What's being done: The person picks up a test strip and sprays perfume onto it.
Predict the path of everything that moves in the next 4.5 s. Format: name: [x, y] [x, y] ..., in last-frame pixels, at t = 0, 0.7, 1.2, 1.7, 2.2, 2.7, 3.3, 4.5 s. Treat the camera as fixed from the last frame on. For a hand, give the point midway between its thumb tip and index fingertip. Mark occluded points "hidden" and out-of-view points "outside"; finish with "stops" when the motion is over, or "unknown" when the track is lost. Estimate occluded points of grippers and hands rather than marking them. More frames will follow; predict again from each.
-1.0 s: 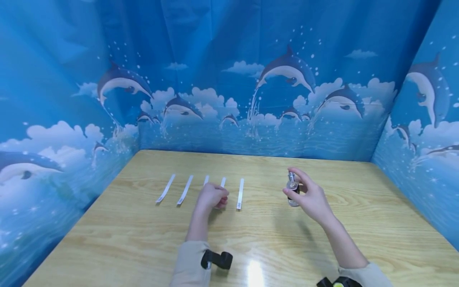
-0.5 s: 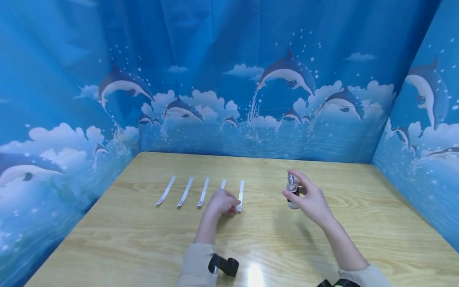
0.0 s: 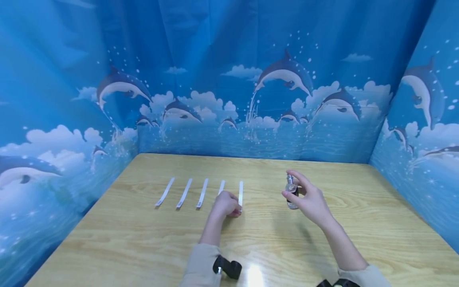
white paper test strip: [241, 196] [243, 191] [251, 180] [253, 178] [257, 176] [259, 178] [262, 183] [256, 185]
left hand: [239, 206] [237, 198] [243, 193] [245, 190] [247, 189] [250, 190] [249, 193] [246, 193]

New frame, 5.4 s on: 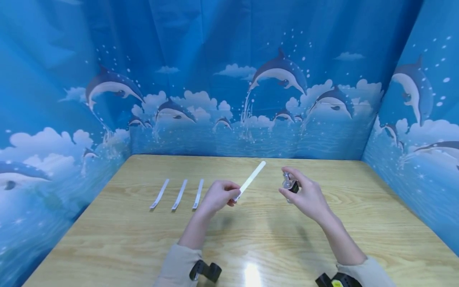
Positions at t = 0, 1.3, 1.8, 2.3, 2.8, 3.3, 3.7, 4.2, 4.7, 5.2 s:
white paper test strip: [250, 181] [249, 181] [248, 179] [245, 179] [240, 179] [238, 178] [240, 180] [240, 183] [235, 193] [236, 196]
small glass perfume bottle: [290, 187] [291, 186] [292, 186] [292, 186] [292, 187] [299, 186] [306, 181] [314, 183] [311, 191] [309, 196]
left hand: [240, 192] [239, 191] [239, 191] [237, 191] [233, 191] [232, 190] [235, 191] [236, 194] [233, 202] [234, 205]
right hand: [281, 179] [281, 181] [282, 180] [284, 179] [286, 176] [294, 178] [302, 173] [312, 176] [309, 185] [306, 190]

